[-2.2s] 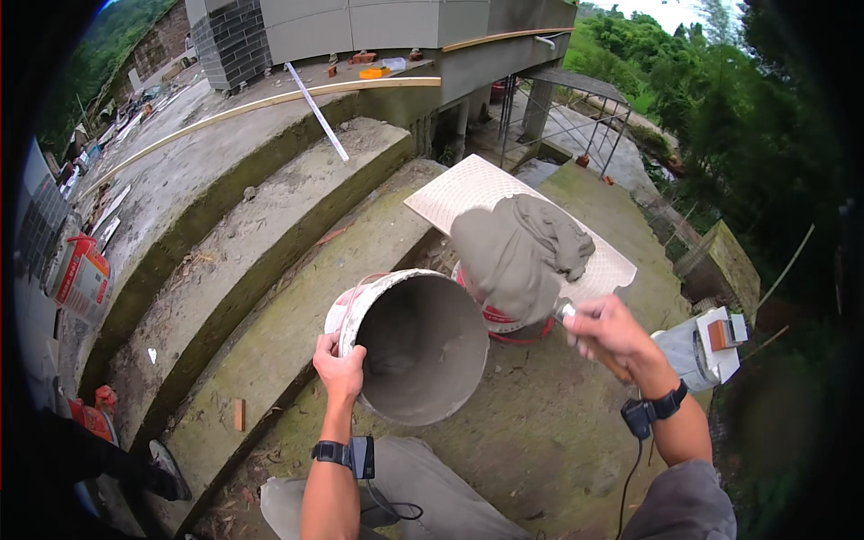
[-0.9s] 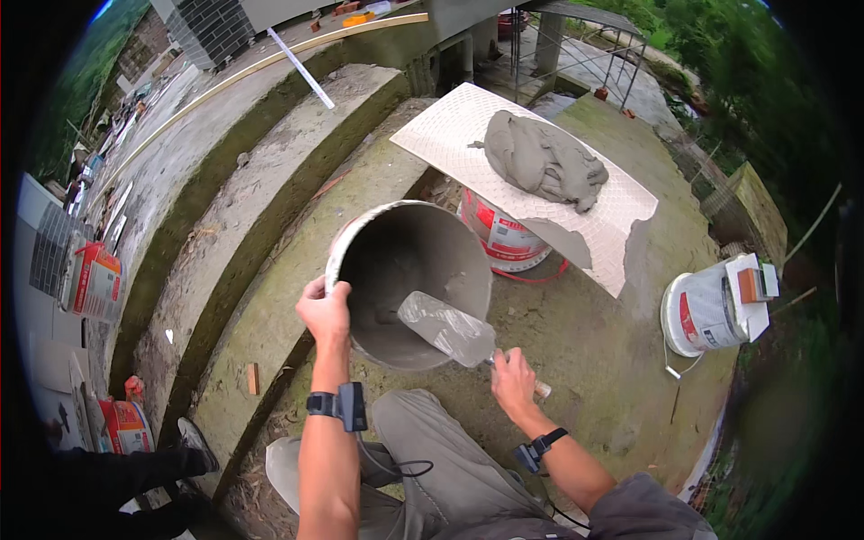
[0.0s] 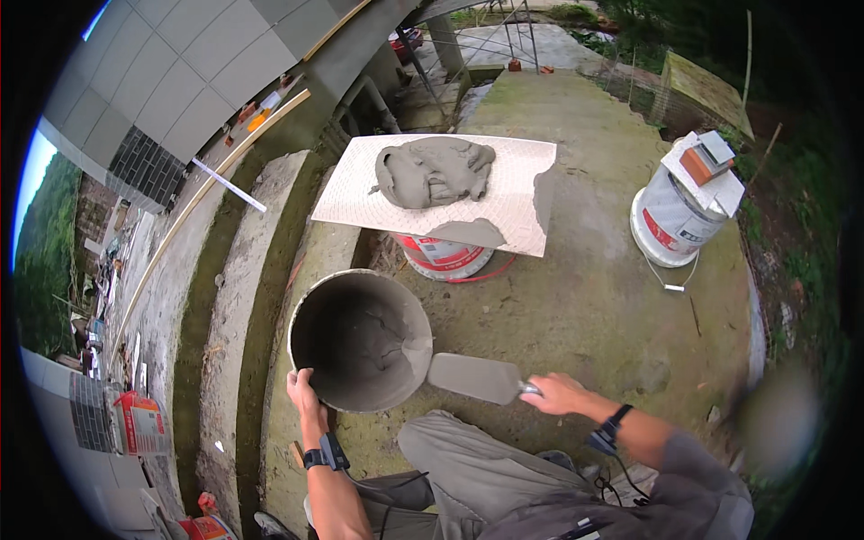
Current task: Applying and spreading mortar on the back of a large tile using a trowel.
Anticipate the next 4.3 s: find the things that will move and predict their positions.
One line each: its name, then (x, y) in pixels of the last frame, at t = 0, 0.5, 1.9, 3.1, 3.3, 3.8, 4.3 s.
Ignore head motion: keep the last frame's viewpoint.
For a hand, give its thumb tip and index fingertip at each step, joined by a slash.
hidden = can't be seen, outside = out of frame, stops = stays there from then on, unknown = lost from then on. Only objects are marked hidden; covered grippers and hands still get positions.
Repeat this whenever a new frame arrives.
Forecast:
white and red mortar bucket: (359, 340) (358, 344) (617, 356) (620, 362) stops
steel trowel with wooden handle: (491, 382) (464, 325) (740, 326) (411, 190) (382, 202) (420, 190) (475, 198)
left hand: (307, 369)/(306, 372) (306, 376)/(304, 374) (569, 373)/(562, 378) (208, 481)/(219, 485) (184, 446)/(194, 453) (167, 381)/(174, 390) (170, 354)/(176, 364)
right hand: (523, 397)/(536, 391) (482, 349)/(496, 350) (714, 385)/(718, 394) (401, 205)/(404, 223) (373, 224)/(384, 221) (414, 195)/(432, 208) (469, 209)/(479, 219)

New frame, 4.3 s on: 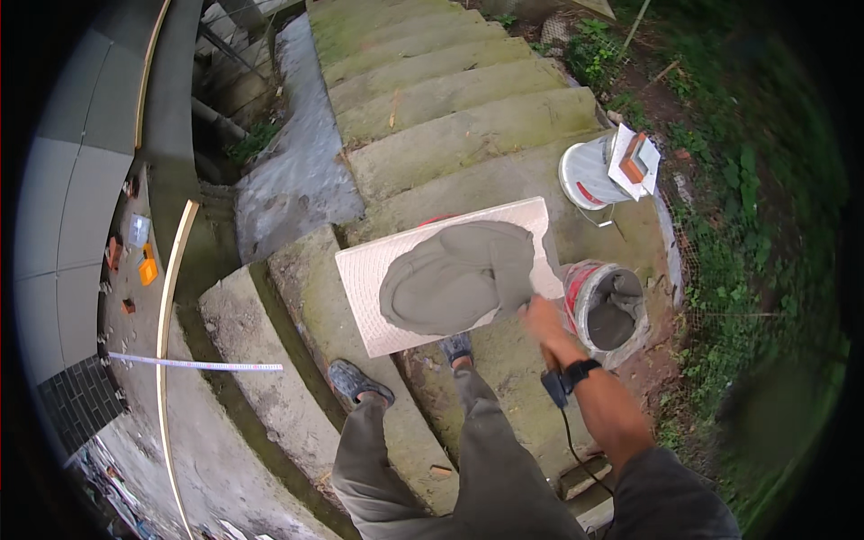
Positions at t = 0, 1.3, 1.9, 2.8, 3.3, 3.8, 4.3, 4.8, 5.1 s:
steel trowel with wooden handle: (520, 289) (518, 322) (482, 343) (423, 310) (421, 312) (438, 339) (404, 330) (498, 276) (501, 296)
left hand: (374, 525)/(380, 523) (371, 518)/(374, 517) (375, 535)/(378, 534) (398, 538)/(401, 537) outside outside outside (388, 539)/outside (384, 539)/outside
right hand: (529, 306)/(532, 304) (533, 341)/(540, 340) (482, 368)/(482, 371) (434, 327)/(438, 333) (433, 336)/(444, 327) (466, 356)/(471, 352) (412, 351)/(420, 353) (508, 305)/(513, 302) (514, 325)/(523, 318)

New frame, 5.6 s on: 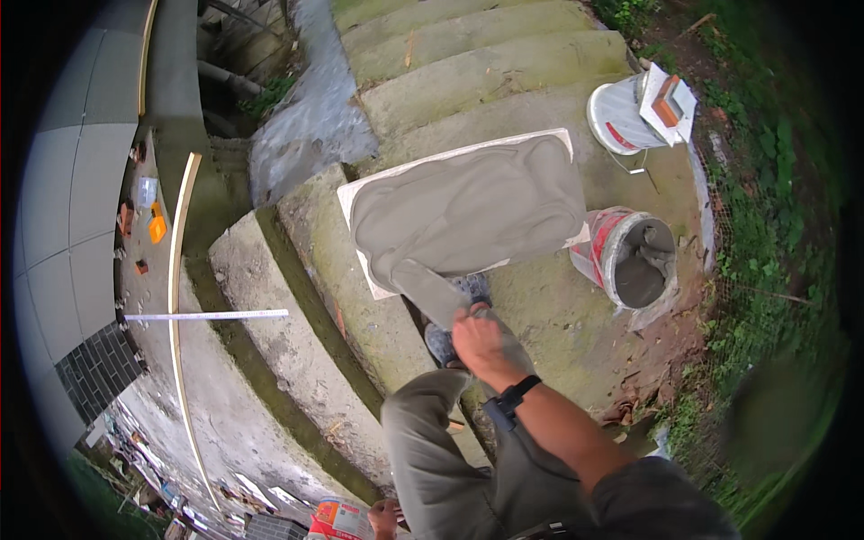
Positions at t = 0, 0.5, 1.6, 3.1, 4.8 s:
steel trowel with wooden handle: (440, 300) (531, 283) (439, 304) (350, 158) (560, 129)
left hand: (385, 500)/(388, 506) (392, 490)/(396, 491) (435, 502)/(439, 503) (501, 486)/(507, 486) (422, 477)/(430, 474)
right hand: (461, 328)/(466, 323) (530, 315)/(540, 318) (453, 323)/(462, 322) (369, 156)/(377, 147) (577, 142)/(589, 139)

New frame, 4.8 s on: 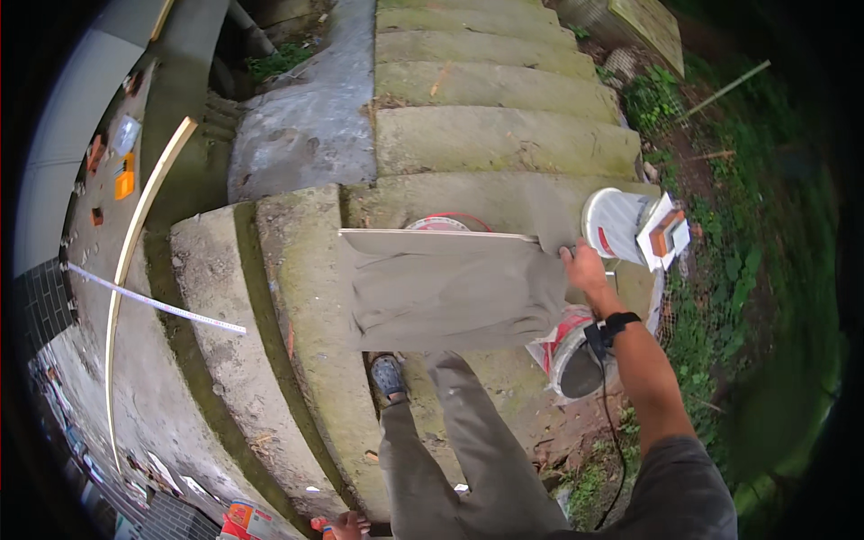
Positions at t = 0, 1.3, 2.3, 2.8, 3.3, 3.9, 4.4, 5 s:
steel trowel with wooden handle: (555, 232) (583, 254) (560, 303) (535, 341) (529, 329) (508, 360) (491, 365) (467, 378)
left hand: (348, 513)/(354, 510) (313, 500)/(313, 496) (292, 469)/(291, 466) (280, 466)/(283, 464) (265, 457)/(263, 451) (234, 450)/(228, 435) (256, 469)/(253, 465) (272, 471)/(268, 468)
right hand: (566, 251)/(577, 250) (588, 272)/(592, 274) (547, 317)/(547, 320) (540, 360)/(535, 365) (521, 352)/(525, 354) (494, 381)/(495, 385) (478, 387)/(480, 391) (470, 403)/(475, 406)

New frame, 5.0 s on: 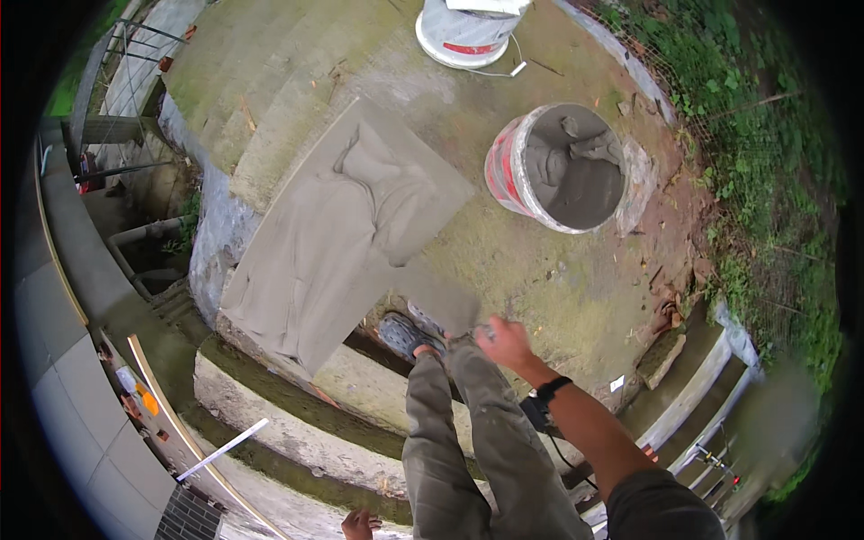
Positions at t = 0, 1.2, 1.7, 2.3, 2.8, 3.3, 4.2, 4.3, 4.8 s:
steel trowel with wooden handle: (451, 306) hidden hidden (572, 420) (452, 268) (381, 238) (438, 199) (448, 215) (421, 269)
left hand: (366, 510)/(367, 509) (392, 502)/(401, 494) (370, 490)/(362, 484) (367, 492)/(377, 490) (397, 536)/(402, 531) (442, 536)/(449, 532) (429, 534)/(433, 532) (423, 534)/(427, 532) (404, 535)/(407, 532)
right hand: (477, 330)/(489, 327) (540, 337)/(542, 301) (604, 353)/(605, 295) (587, 451)/(600, 400) (480, 300)/(513, 281) (411, 269)/(433, 253) (473, 198)/(488, 178) (475, 241)/(495, 229) (452, 300)/(480, 288)

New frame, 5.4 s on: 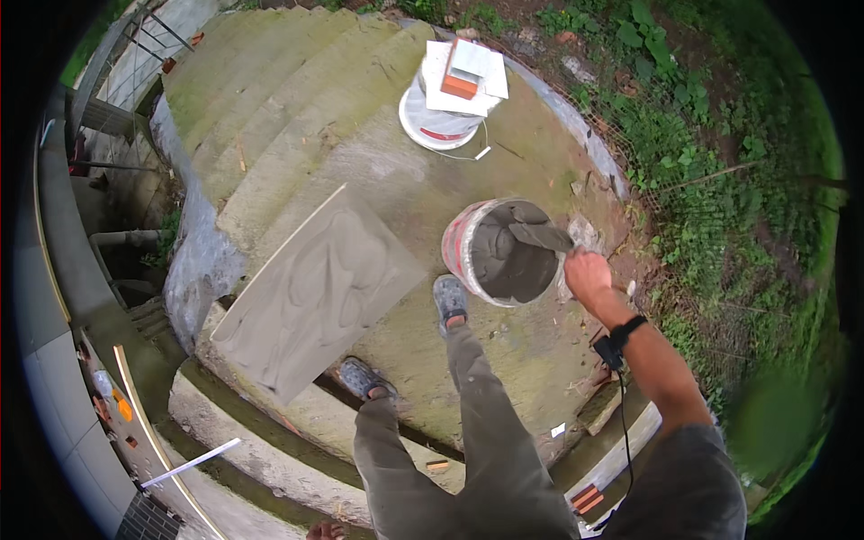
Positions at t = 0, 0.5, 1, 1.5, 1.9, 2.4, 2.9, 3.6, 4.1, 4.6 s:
white and red mortar bucket: (502, 252) (502, 252) (502, 252) (507, 240) (523, 235) (529, 239) (523, 245) (501, 242) (492, 237) (492, 237)
steel trowel with wooden handle: (547, 239) (512, 231) (537, 222) (556, 222) (567, 245) (545, 290) (530, 299) (553, 273) (453, 293) (323, 330)
left hand: (329, 525)/(332, 525) (368, 494)/(366, 494) (478, 308)/(460, 296) (515, 260)/(495, 246) (547, 263)/(531, 253) (548, 277)/(533, 265) (525, 281)/(508, 265) (474, 269)/(464, 259) (472, 319)/(457, 305) (423, 386)/(421, 382)
right hand: (567, 268)/(571, 264) (516, 247)/(521, 245) (557, 235)/(560, 222) (575, 228)/(576, 219) (579, 253)/(579, 243) (551, 295)/(551, 293) (551, 315)/(557, 320) (578, 307)/(581, 309) (501, 334)/(500, 321) (367, 356)/(368, 346)

